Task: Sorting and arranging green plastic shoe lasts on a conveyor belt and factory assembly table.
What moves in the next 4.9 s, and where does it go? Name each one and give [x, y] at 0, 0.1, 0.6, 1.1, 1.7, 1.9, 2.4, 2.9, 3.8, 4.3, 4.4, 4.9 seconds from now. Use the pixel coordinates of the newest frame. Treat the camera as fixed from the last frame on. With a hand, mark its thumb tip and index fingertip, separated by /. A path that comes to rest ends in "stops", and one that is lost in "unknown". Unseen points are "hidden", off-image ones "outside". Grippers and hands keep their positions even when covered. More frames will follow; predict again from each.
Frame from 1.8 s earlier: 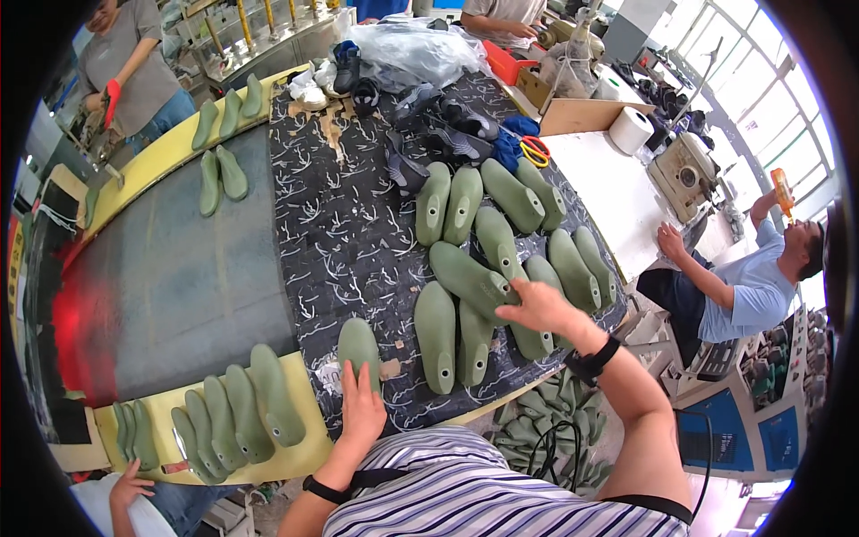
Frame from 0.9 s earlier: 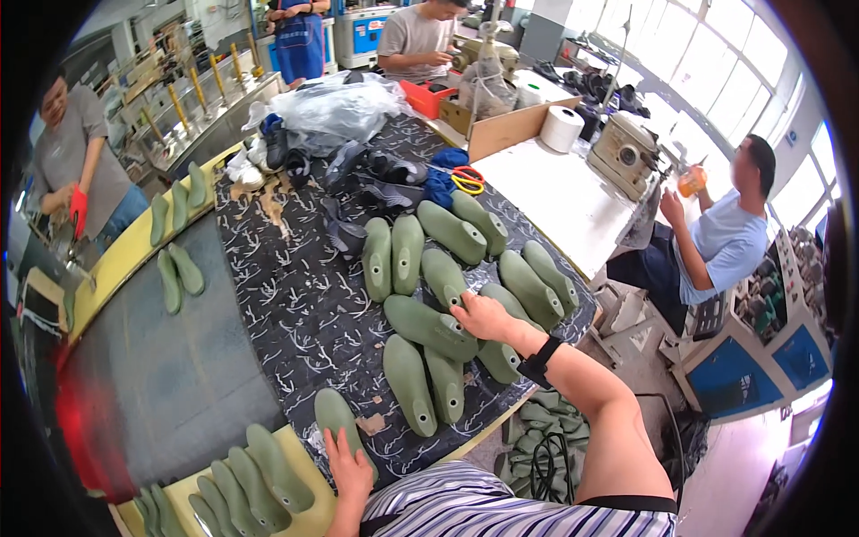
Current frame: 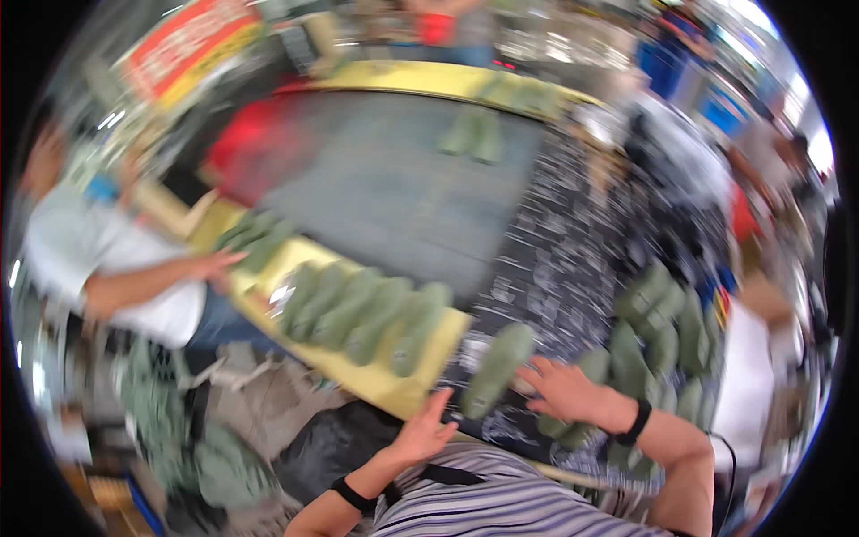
left hand: [451, 427]/[444, 392] [434, 432]/[425, 401] [386, 455]/[377, 437] outside outside outside outside outside unknown
right hand: [535, 406]/[521, 377] [523, 402]/[498, 375] [517, 385]/[485, 358] [519, 376]/[482, 344] [521, 357]/[481, 334] [505, 358]/[489, 341] [463, 372]/[446, 347] [466, 370]/[458, 349] unknown

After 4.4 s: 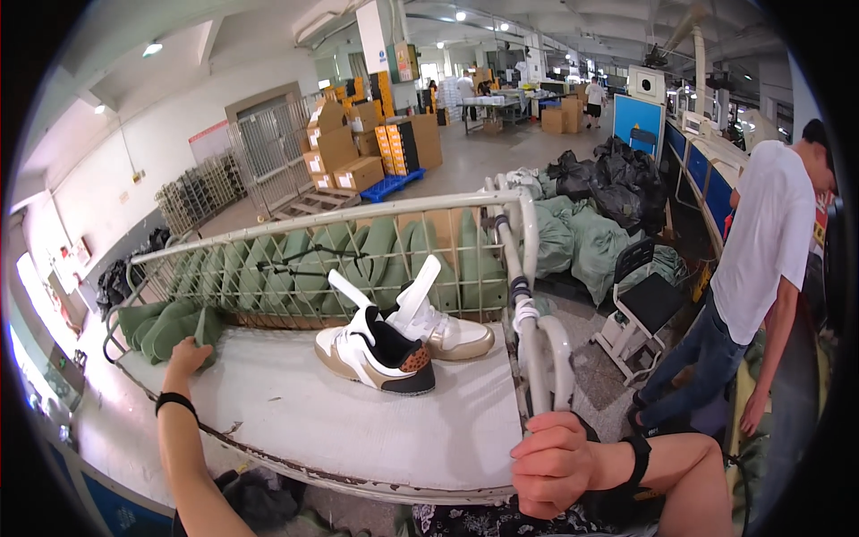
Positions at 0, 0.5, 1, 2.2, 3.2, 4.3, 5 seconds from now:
green plastic shoe last: [207, 334] [227, 350] [311, 460] outside [544, 526] stops
white sneaker with leopard-print heel: [376, 354] [376, 354] [376, 354] [376, 354] [364, 369] [364, 373] [349, 377]
left hand: [206, 350]/[193, 338] [222, 369]/[208, 351] [287, 497]/[260, 452] [346, 356]/[329, 331] [349, 327]/[347, 331] [349, 353]/[338, 328] [329, 346]/[344, 323]
right hand: [520, 489]/[524, 482] [512, 487]/[520, 480] outside/[494, 535] outside/[449, 534] [591, 529]/[563, 521] stops

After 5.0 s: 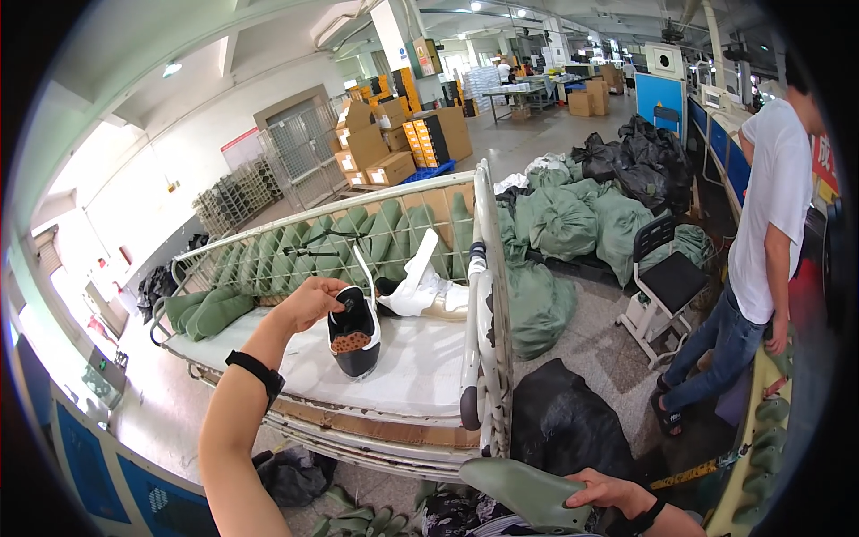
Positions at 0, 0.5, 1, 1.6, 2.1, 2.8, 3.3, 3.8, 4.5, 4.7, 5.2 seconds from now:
green plastic shoe last: [526, 491] [525, 498] [623, 503] hidden hidden hidden hidden hidden hidden hidden hidden
left hand: [340, 309]/[354, 291] [341, 307]/[353, 291] [543, 480]/[561, 455] unknown
right hand: [568, 501]/[548, 492] [560, 514]/[546, 504] [630, 515]/[607, 512] unknown

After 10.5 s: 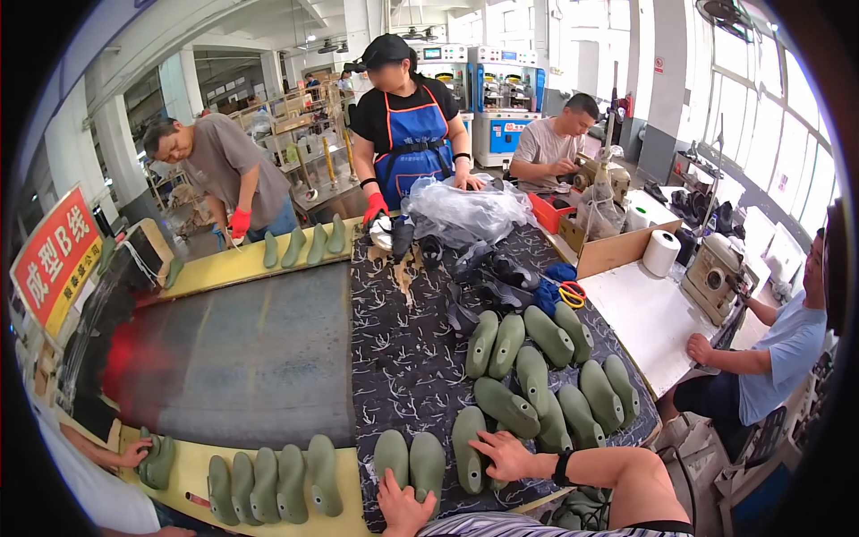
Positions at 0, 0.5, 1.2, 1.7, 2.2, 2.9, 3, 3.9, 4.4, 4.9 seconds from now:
right hand: [492, 466]/[471, 442] [491, 465]/[472, 442] [491, 465]/[473, 443] [386, 416]/[357, 378] [459, 455]/[441, 432] [445, 444]/[434, 431] [468, 462]/[456, 449] [469, 462]/[467, 453] stops

